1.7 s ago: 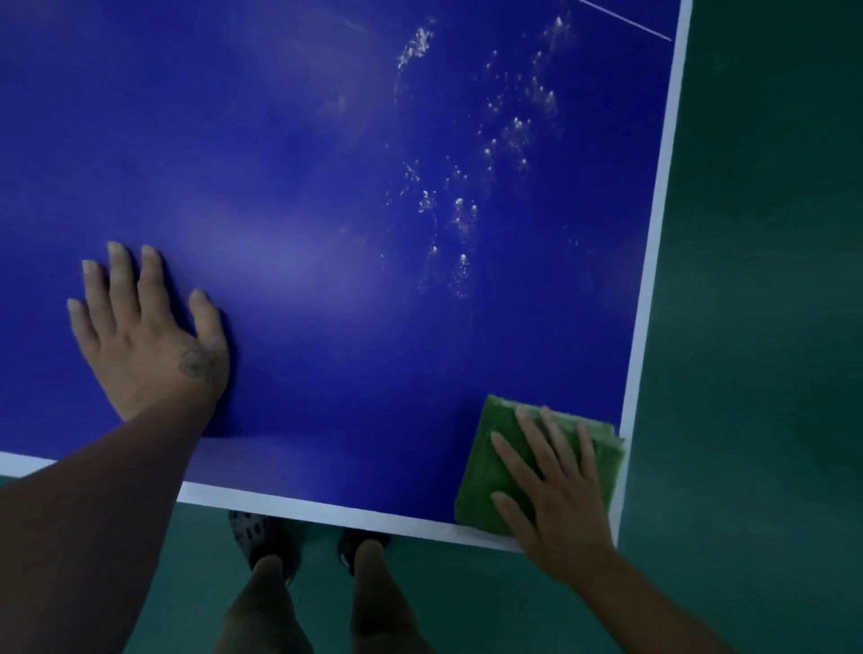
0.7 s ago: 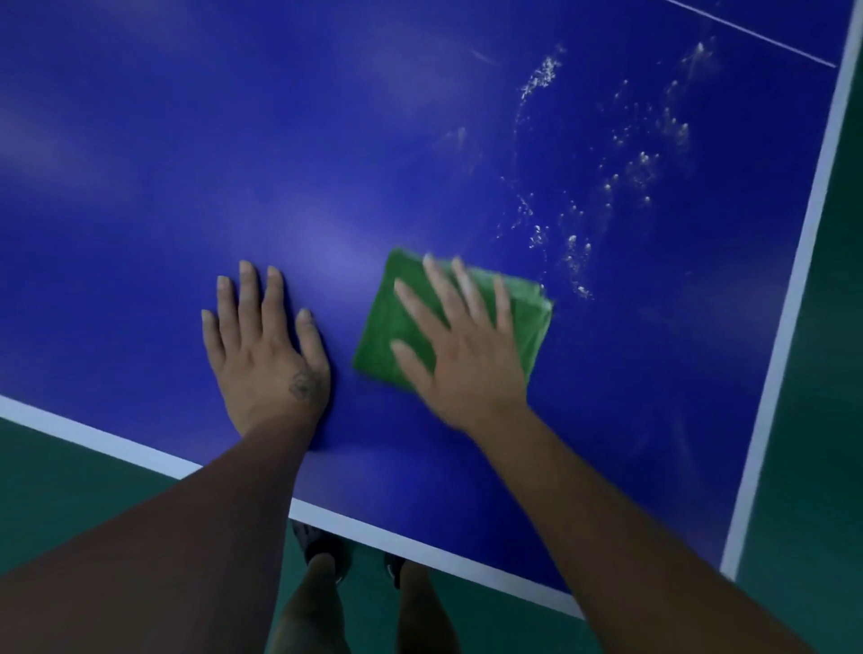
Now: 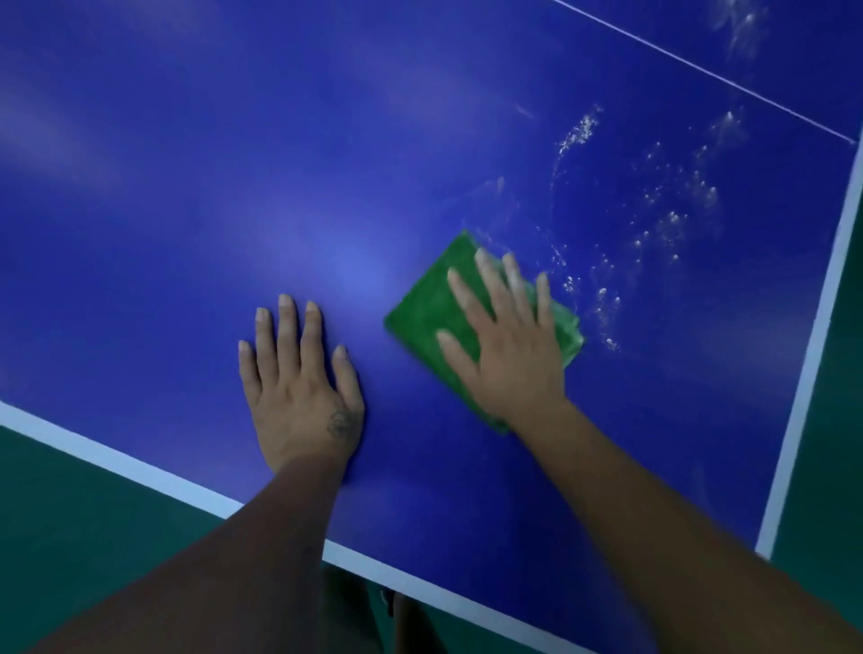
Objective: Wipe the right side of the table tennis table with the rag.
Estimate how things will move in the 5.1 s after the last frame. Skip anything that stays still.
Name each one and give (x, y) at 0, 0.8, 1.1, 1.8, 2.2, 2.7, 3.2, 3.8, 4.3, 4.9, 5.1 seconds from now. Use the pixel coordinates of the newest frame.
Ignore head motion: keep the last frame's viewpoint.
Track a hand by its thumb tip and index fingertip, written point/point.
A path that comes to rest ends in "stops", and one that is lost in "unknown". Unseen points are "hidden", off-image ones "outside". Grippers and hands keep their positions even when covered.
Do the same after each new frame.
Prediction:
folded green rag: (484, 330) (476, 279) (494, 407) (604, 450) (673, 368) (735, 374) (662, 443) (631, 269) (569, 242) (570, 208) (560, 173)
left hand: (331, 347)/(294, 304) (330, 352)/(295, 306) (329, 352)/(296, 304) (431, 323)/(406, 288) (472, 287)/(436, 251) (471, 287)/(437, 251) (473, 288)/(434, 253) (470, 287)/(435, 252) (438, 190)/(429, 163) (450, 143)/(428, 111) (447, 141)/(427, 111)
right hand: (445, 328)/(462, 270) (440, 255)/(470, 209) (451, 413)/(448, 355) (566, 465)/(544, 411) (634, 368)/(635, 314) (691, 387)/(674, 334) (621, 463)/(605, 407) (594, 267)/(598, 216) (533, 240)/(537, 191) (552, 212)/(556, 170) (536, 165)/(548, 130)

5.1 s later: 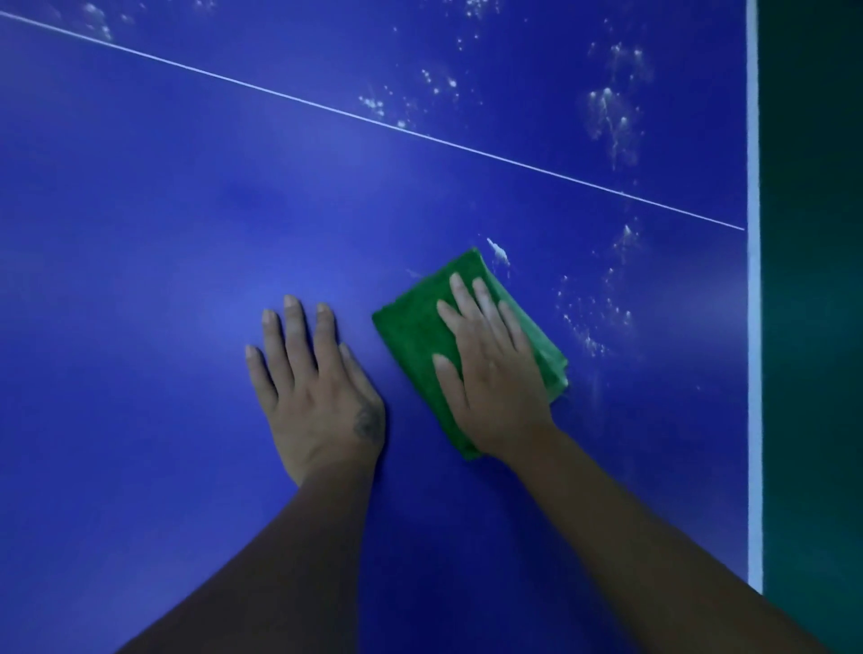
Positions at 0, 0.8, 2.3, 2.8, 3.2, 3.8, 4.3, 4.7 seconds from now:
folded green rag: (471, 349) (462, 246) (508, 377) (583, 470) (675, 493) outside (710, 397) (700, 507)
left hand: (335, 346)/(305, 308) (340, 347)/(308, 308) (340, 350)/(307, 310) (355, 371)/(317, 326) (492, 533)/(459, 472) (535, 572)/(478, 533) (547, 571)/(485, 537) (543, 569)/(485, 536)
right hand: (442, 347)/(448, 299) (426, 221)/(469, 183) (462, 355)/(491, 302) (545, 455)/(550, 401) (638, 495)/(623, 437) outside (675, 414)/(647, 373) (666, 531)/(633, 490)

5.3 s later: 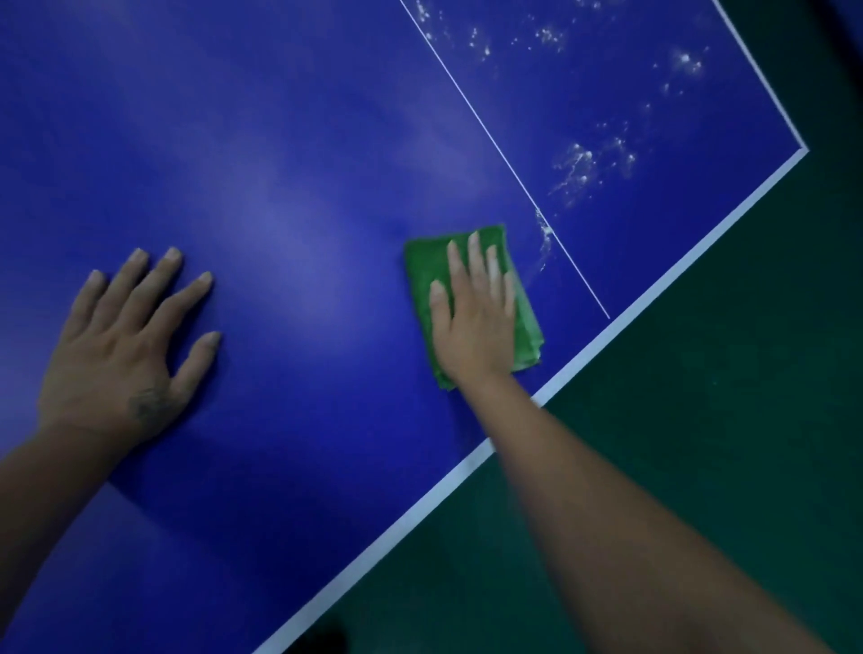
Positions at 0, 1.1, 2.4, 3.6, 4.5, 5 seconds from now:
folded green rag: (471, 306) (537, 350) (598, 180) (614, 131) (645, 119) (689, 181)
left hand: (210, 332)/(195, 267) (404, 318)/(345, 285) (399, 313)/(349, 279) (520, 256)/(476, 243) (571, 235)/(536, 239) (574, 233)/(539, 236)
right hand: (439, 283)/(459, 243) (505, 362)/(498, 315) (572, 187)/(558, 149) (599, 153)/(573, 123) (632, 145)/(605, 123) (682, 209)/(656, 187)

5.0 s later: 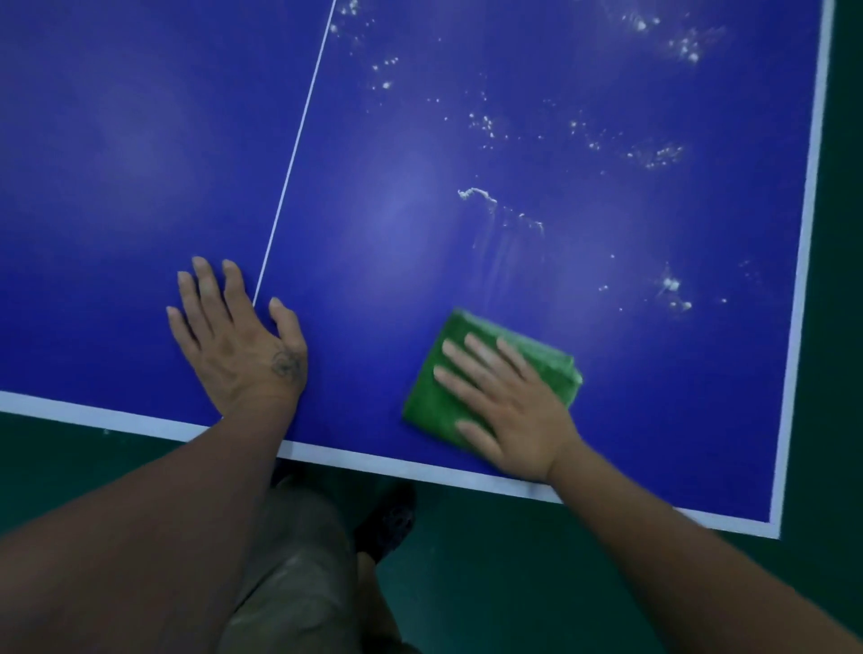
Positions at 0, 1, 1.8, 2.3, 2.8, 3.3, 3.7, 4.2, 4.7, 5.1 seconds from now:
folded green rag: (492, 391) (506, 358) (548, 328) (540, 320) (609, 351) (634, 245) (674, 352) (679, 260) (731, 408) (740, 322)
left hand: (267, 303)/(210, 266) (265, 303)/(210, 267) (268, 300)/(210, 266) (274, 308)/(224, 279) (555, 402)/(511, 382) (557, 406)/(511, 383) (563, 403)/(515, 381) stops
right hand: (458, 413)/(443, 359) (465, 368)/(463, 313) (513, 335)/(509, 283) (501, 323)/(503, 269) (577, 371)/(565, 321) (604, 266)/(584, 218) (645, 376)/(627, 330) (652, 283)/(628, 244) (709, 442)/(678, 405) (709, 347)/(683, 321)

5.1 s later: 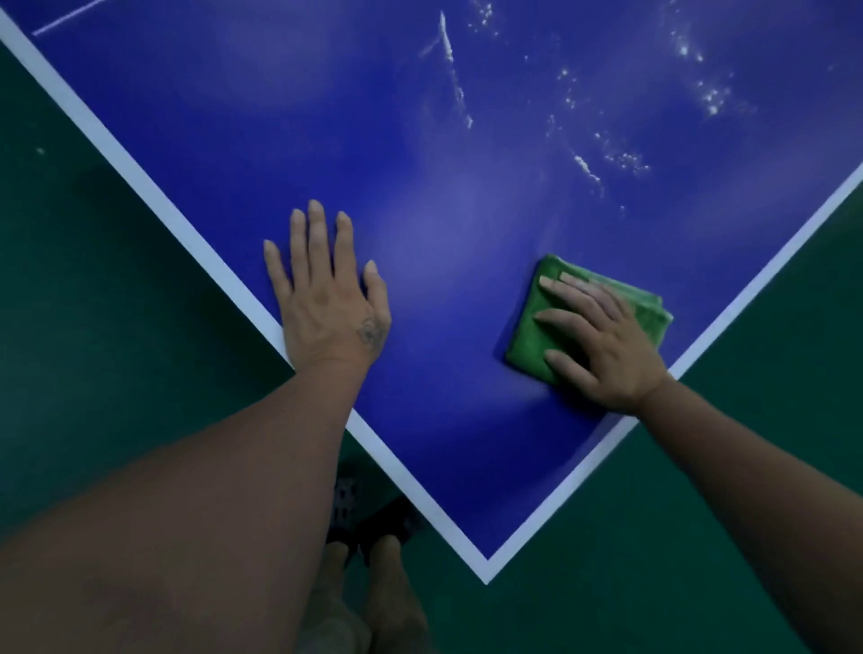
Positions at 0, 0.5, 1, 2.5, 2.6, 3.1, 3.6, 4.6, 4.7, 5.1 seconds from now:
folded green rag: (588, 332) (573, 427) (611, 293) (582, 349) (574, 340) (475, 189) (509, 240) (385, 12) outside outside
left hand: (365, 260)/(327, 211) (364, 262)/(328, 212) (368, 263)/(333, 216) (410, 329)/(368, 299) (408, 328)/(368, 299) (407, 329)/(366, 299) (407, 328)/(366, 297) (341, 116)/(284, 114) stops
right hand: (546, 341)/(541, 304) (553, 401)/(588, 358) (580, 268)/(607, 218) (556, 372)/(527, 338) (548, 360)/(515, 329) (458, 201)/(433, 163) (489, 264)/(455, 220) (347, 8)/outside outside outside

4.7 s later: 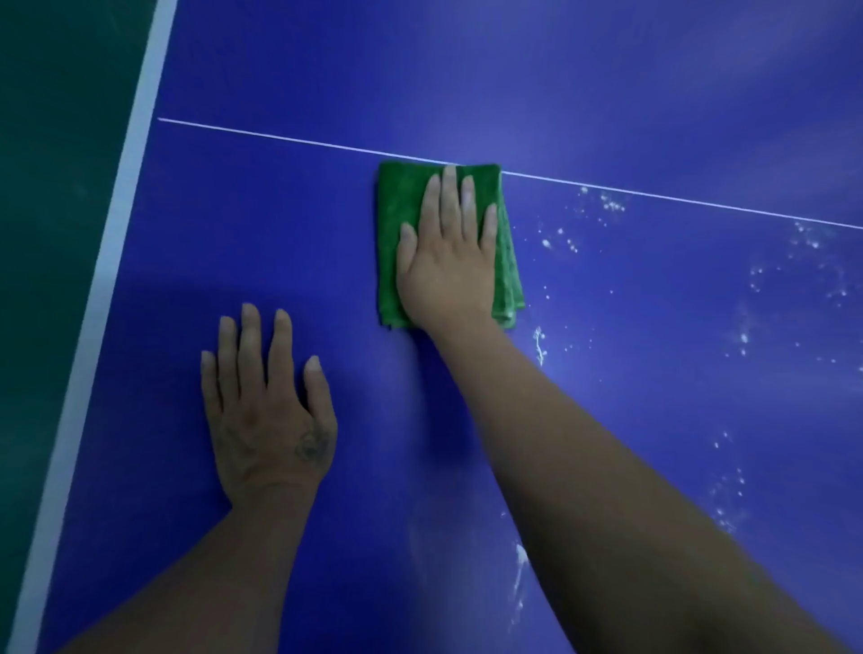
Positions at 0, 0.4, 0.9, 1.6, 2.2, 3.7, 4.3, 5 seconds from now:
folded green rag: (448, 245) (615, 245) (474, 290) (491, 377) (536, 347) (579, 481) outside outside
left hand: (304, 358)/(265, 313) (304, 358)/(265, 313) (308, 359)/(268, 311) (307, 360)/(266, 312) (303, 363)/(263, 314) (304, 424)/(260, 368) outside/(274, 607) outside/(276, 606)
right hand: (412, 226)/(445, 177) (600, 218)/(646, 195) (441, 275)/(477, 229) (456, 363)/(491, 312) (517, 319)/(570, 292) (545, 466)/(575, 407) outside/(469, 621) outside

